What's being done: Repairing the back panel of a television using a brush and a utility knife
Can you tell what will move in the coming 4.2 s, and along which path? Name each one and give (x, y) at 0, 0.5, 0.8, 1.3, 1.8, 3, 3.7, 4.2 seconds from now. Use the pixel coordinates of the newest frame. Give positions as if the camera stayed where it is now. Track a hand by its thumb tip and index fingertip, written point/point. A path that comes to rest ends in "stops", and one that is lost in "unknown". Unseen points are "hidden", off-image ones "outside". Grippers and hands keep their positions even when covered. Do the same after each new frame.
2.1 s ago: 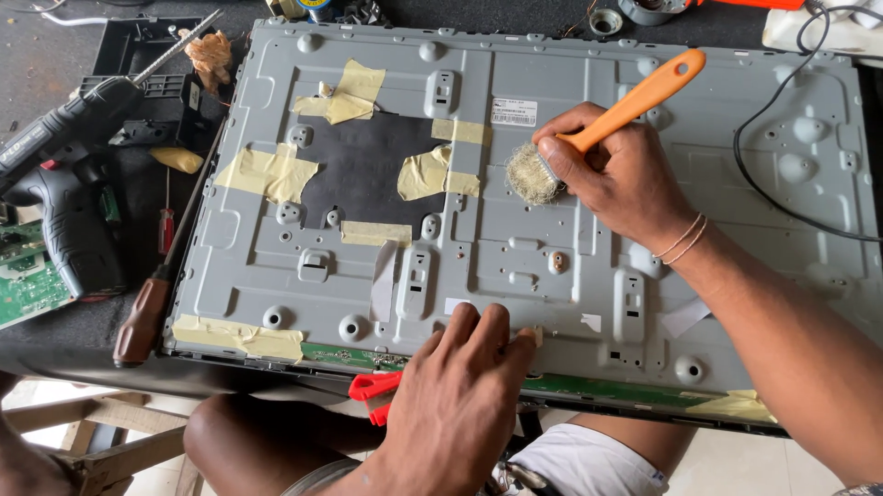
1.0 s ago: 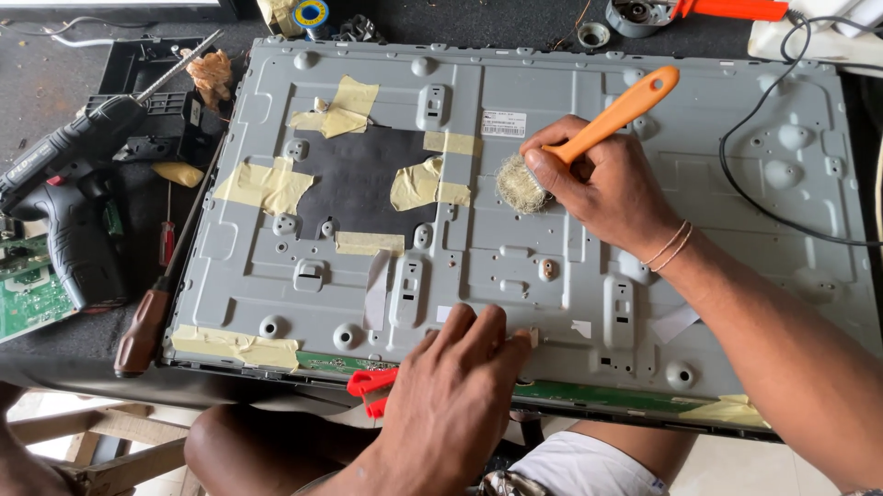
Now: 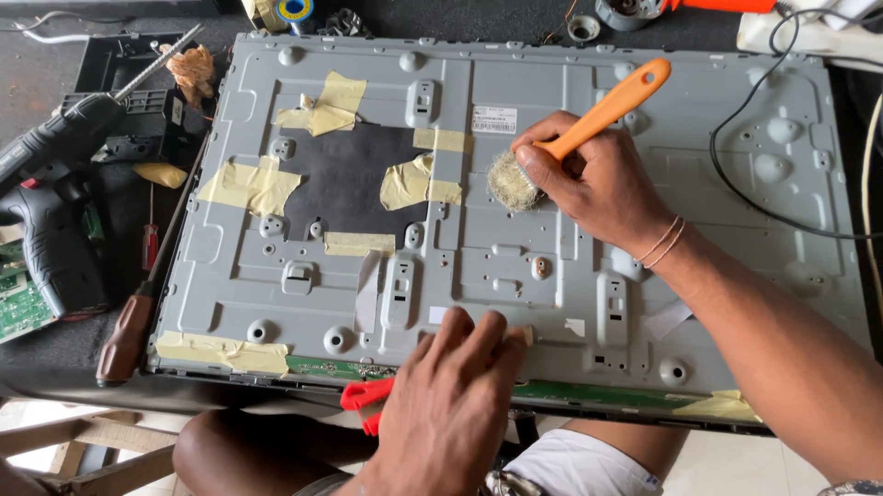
red utility knife: (379, 393) (394, 401) (386, 400) (391, 395) (396, 394) (391, 392) (396, 383) (392, 391)
left hand: (498, 366)/(513, 340) (507, 383)/(525, 369) (490, 382)/(522, 353) (505, 368)/(520, 345) (514, 365)/(519, 351) (504, 363)/(509, 349) (504, 362)/(518, 347) (497, 367)/(516, 349)

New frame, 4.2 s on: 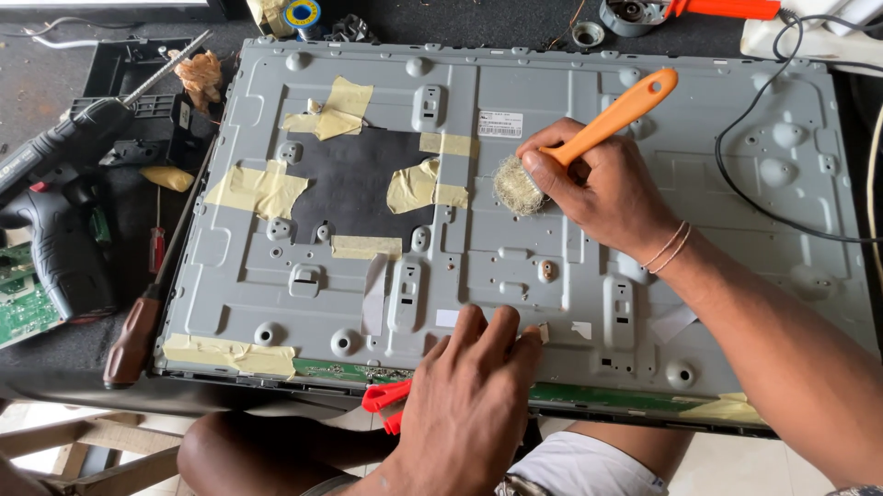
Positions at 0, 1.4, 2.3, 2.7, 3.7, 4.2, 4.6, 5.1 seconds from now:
left hand: (503, 371)/(522, 352) (507, 369)/(520, 365) (503, 378)/(519, 353) (506, 377)/(529, 350) (522, 369)/(524, 362) (517, 369)/(524, 355) (520, 371)/(530, 349) (506, 370)/(519, 355)

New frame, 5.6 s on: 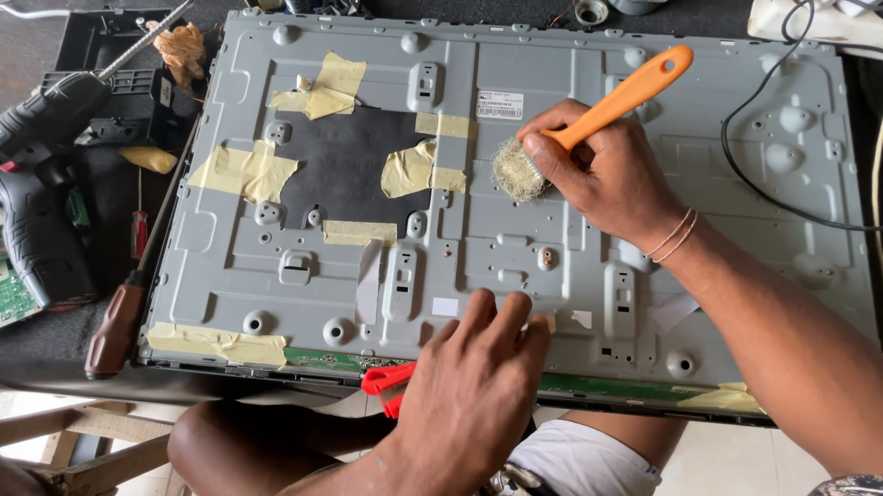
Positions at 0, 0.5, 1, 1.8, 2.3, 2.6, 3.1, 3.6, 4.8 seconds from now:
red utility knife: (400, 376) (400, 383) (395, 382) (399, 405) (406, 405) (399, 409) (399, 411) (406, 415) (413, 425)
left hand: (509, 358)/(526, 336) (514, 369)/(531, 342) (501, 369)/(524, 339) (512, 367)/(524, 346) (520, 366)/(527, 355) (508, 376)/(527, 349) (512, 370)/(525, 347) (512, 372)/(531, 348) (526, 364)/(529, 344)

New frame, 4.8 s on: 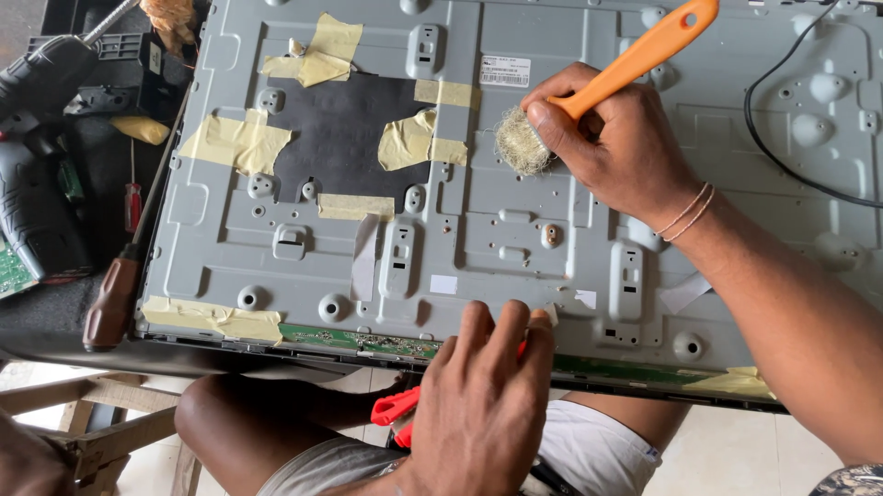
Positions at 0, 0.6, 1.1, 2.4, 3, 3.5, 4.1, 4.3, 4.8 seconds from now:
red utility knife: (408, 402) (398, 389) (414, 390) (346, 360) (465, 430) (471, 426) (408, 466) (398, 459) (458, 457)
left hand: (526, 343)/(530, 323) (513, 338)/(523, 306) (530, 345)/(536, 321) (470, 307)/(491, 280) (477, 373)/(510, 343) (495, 373)/(509, 353) (571, 396)/(565, 303) (556, 373)/(521, 280) (528, 438)/(553, 453)

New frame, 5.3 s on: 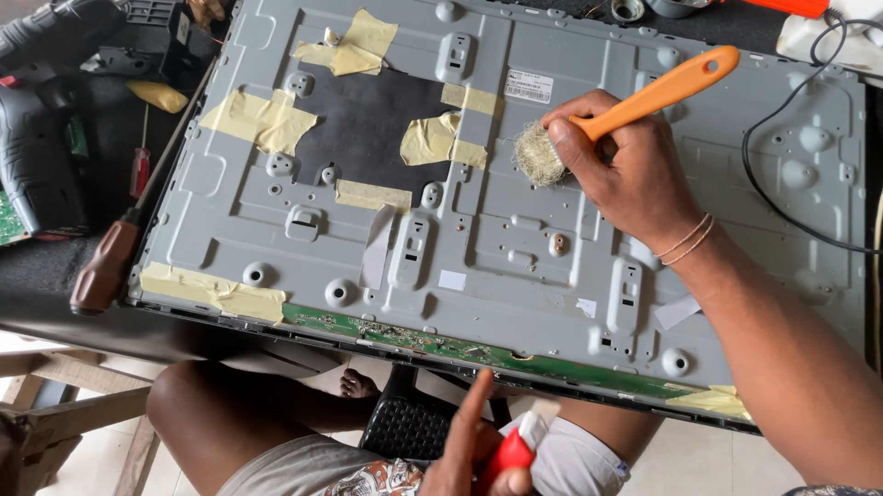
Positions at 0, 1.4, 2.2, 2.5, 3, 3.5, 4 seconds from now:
red utility knife: (510, 455) (523, 364) (519, 357) (522, 359) (519, 354) (508, 345) (533, 357)
left hand: (525, 461)/(475, 367) (523, 398)/(517, 315) (521, 391)/(514, 307) (521, 389)/(518, 307) (522, 386)/(516, 299) (510, 377)/(503, 297) (534, 391)/(529, 308)

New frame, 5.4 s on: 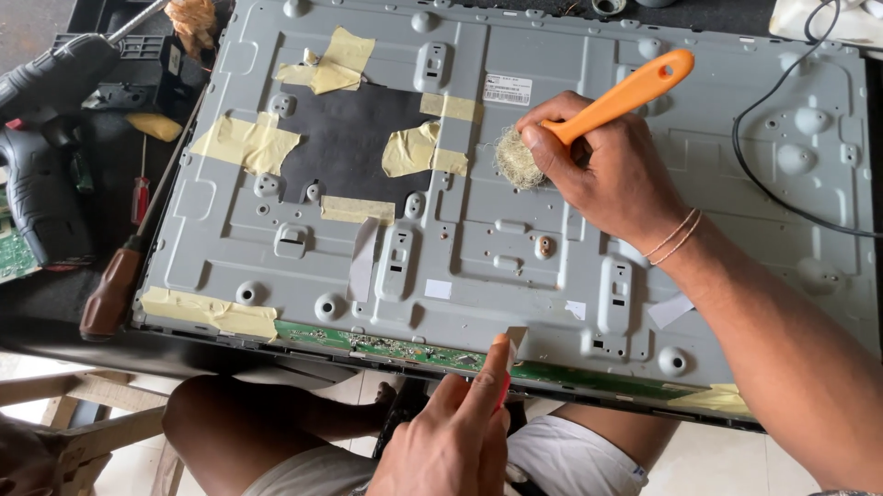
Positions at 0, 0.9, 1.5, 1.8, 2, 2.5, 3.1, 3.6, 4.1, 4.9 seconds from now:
red utility knife: (504, 386) (527, 376) (513, 367) (511, 369) (516, 370) (514, 370) (503, 366) (522, 379) (498, 392) (478, 368)
left hand: (499, 421)/(501, 333) (523, 409)/(511, 320) (517, 406)/(500, 319) (512, 402)/(503, 317) (520, 407)/(502, 321) (516, 406)/(499, 320) (508, 395)/(497, 313) (525, 404)/(516, 322) (499, 409)/(508, 340) (490, 377)/(492, 318)

